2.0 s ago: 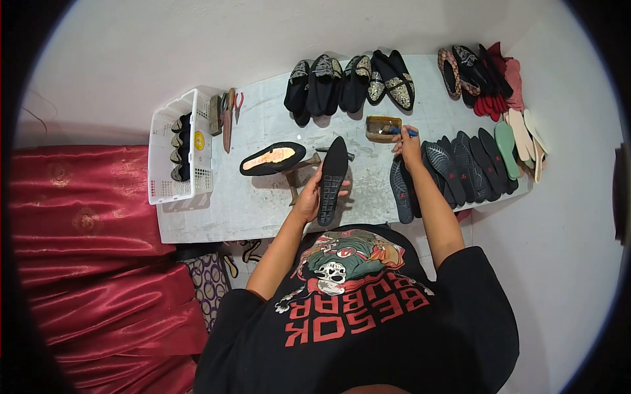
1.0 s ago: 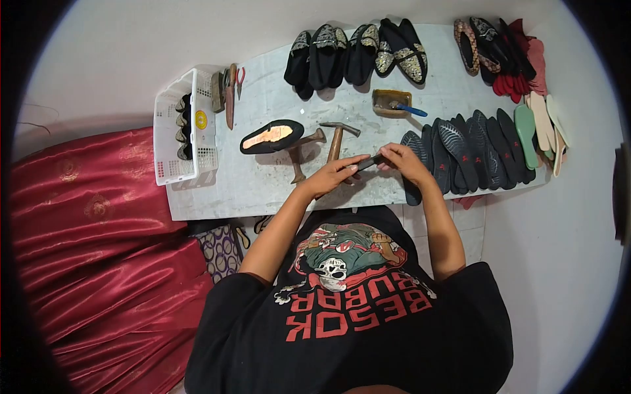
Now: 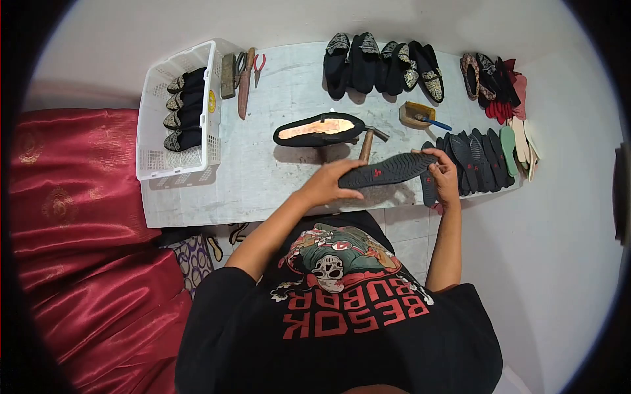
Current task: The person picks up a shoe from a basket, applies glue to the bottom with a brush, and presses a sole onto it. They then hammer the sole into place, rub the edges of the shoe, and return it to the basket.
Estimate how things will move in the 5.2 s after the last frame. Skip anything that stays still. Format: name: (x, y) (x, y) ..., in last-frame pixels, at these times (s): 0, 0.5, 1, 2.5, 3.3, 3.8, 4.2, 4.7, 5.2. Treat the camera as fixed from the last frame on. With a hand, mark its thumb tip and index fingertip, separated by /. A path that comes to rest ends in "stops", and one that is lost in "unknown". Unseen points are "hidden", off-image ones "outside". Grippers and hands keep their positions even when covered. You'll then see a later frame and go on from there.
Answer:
black rubber sole: (387, 170) (326, 135) (316, 128) stops
left hand: (362, 198)/(364, 164) (301, 152)/(301, 124) (292, 148)/(292, 122) (289, 147)/(287, 122) (284, 151)/(282, 127) (283, 153)/(280, 127) (302, 150)/(298, 117) (325, 148)/(323, 110) (325, 147)/(324, 111)
right hand: (426, 165)/(424, 152) (366, 135)/(365, 120) (351, 125)/(351, 110) (362, 139)/(361, 117) (353, 133)/(353, 115) (356, 143)/(353, 127) (358, 132)/(357, 112) (348, 136)/(349, 114) (349, 136)/(351, 115)

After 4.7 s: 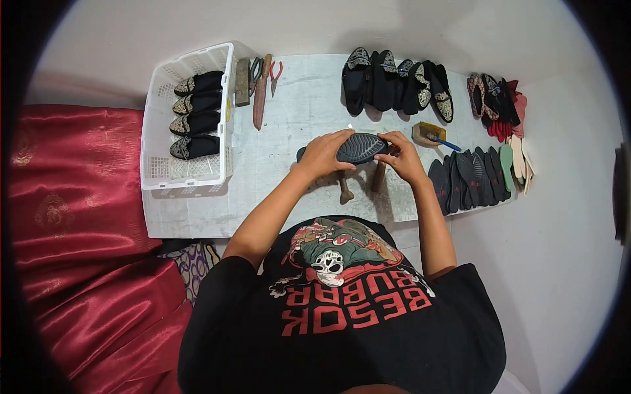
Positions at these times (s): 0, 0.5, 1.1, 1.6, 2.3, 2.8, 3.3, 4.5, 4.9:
wooden-handled hammer: (380, 172) (380, 172) (380, 172) (380, 172) (380, 172) (385, 163) (385, 160) (401, 140) (410, 138)
left hand: (353, 169)/(353, 131) (354, 168)/(354, 132) (353, 149)/(355, 131) (357, 154)/(367, 146) (369, 153)/(370, 143) (366, 159)/(370, 146) (366, 154)/(368, 147) (366, 148)/(370, 136) (360, 145)/(370, 133)
right hand: (377, 159)/(379, 136) (378, 158)/(380, 138) (376, 151)/(379, 137) (378, 149)/(377, 139) (379, 146)/(379, 134) (376, 166)/(385, 156) (375, 171)/(390, 156) (383, 140)/(390, 143) (406, 133)/(399, 133)

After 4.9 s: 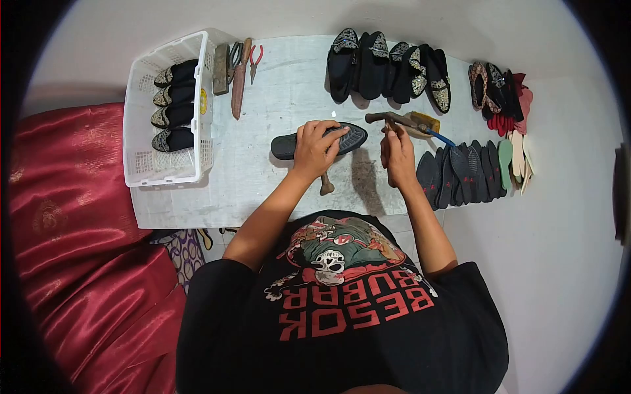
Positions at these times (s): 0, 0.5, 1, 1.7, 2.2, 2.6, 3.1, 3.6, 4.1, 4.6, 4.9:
wooden-handled hammer: (392, 138) (397, 150) (385, 157) (382, 156) (397, 154) (379, 165) (371, 167) (363, 172) (357, 176) (350, 179) (346, 180)
left hand: (336, 143)/(347, 130) (332, 151)/(349, 136) (332, 151)/(349, 136) (339, 146)/(349, 135) (342, 145)/(362, 137) stops
right hand: (388, 131)/(381, 130) (397, 148)/(388, 147) (383, 155)/(381, 151) (381, 151)/(381, 147) (395, 156)/(395, 151) (379, 165)/(378, 158) (371, 169)/(370, 164) (364, 176)/(363, 167) (358, 179)/(356, 171) (349, 180)/(349, 176) (344, 181)/(346, 174)

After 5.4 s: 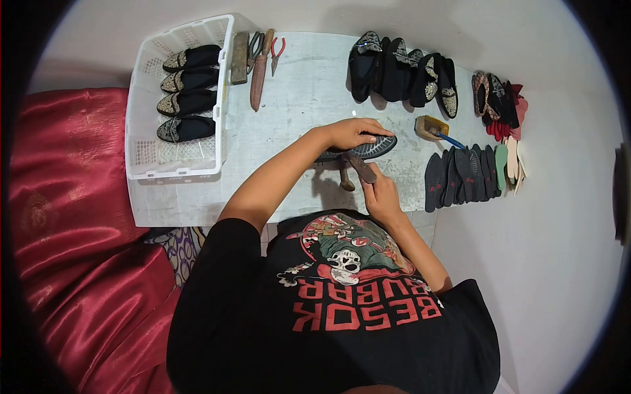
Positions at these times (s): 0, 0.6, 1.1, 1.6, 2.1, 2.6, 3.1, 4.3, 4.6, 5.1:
wooden-handled hammer: (366, 177) (359, 176) (377, 179) (389, 178) (403, 170) (411, 163) (412, 153) (409, 136) (409, 134) (409, 128)
left hand: (374, 142)/(393, 136) (375, 142)/(394, 136) (375, 142)/(393, 136) (375, 141)/(393, 136) (374, 142)/(387, 113) (373, 140)/(384, 119) (374, 142)/(383, 121) (376, 162)/(380, 147) stops
right hand: (364, 180)/(365, 167) (359, 178)/(360, 168) (376, 181)/(377, 173) (387, 180)/(387, 172) (402, 170)/(400, 167) (412, 159)/(408, 156) (412, 151)/(409, 145) (410, 134)/(409, 138) (409, 134)/(409, 138) (408, 127)/(410, 136)

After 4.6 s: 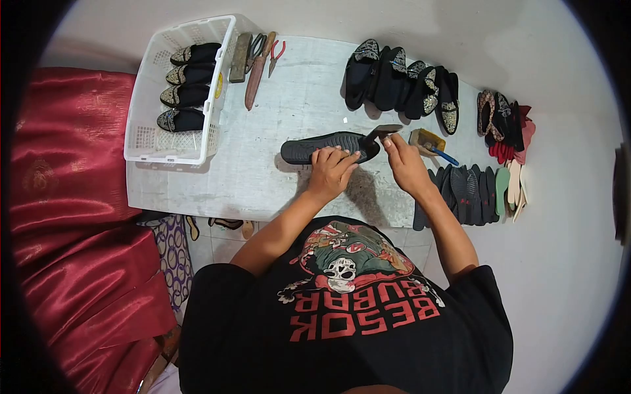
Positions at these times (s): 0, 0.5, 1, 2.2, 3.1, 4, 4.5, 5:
wooden-handled hammer: (388, 142) (390, 135) (383, 131) (349, 126) (324, 131) (330, 131) (357, 126) (377, 133)
right hand: (387, 141)/(389, 146) (387, 134)/(391, 145) (378, 127)/(381, 136) (345, 125)/(352, 131) (320, 132)/(331, 136) (326, 132)/(334, 136) (355, 126)/(359, 130) (376, 133)/(376, 138)

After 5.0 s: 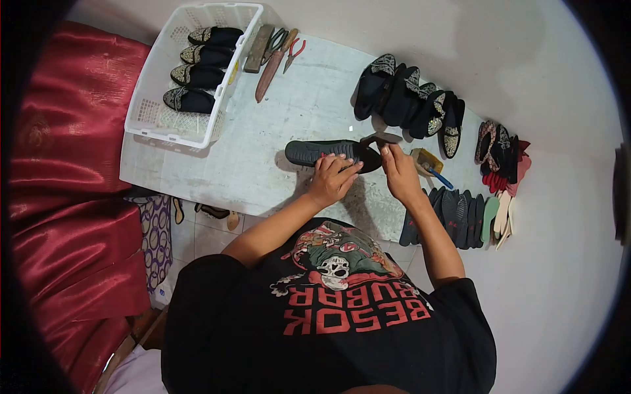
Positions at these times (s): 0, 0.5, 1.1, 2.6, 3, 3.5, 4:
wooden-handled hammer: (385, 148) (392, 157) (404, 171) (383, 183) (382, 170) (382, 169) (398, 183)
left hand: (354, 177)/(360, 165) (354, 175)/(361, 164) (354, 175)/(361, 163) (346, 172)/(346, 167) stops
right hand: (384, 147)/(383, 152) (396, 156)/(393, 159) (401, 172)/(398, 165) (381, 184)/(383, 183) (377, 169)/(379, 169) (378, 171)/(378, 173) (397, 180)/(398, 179)

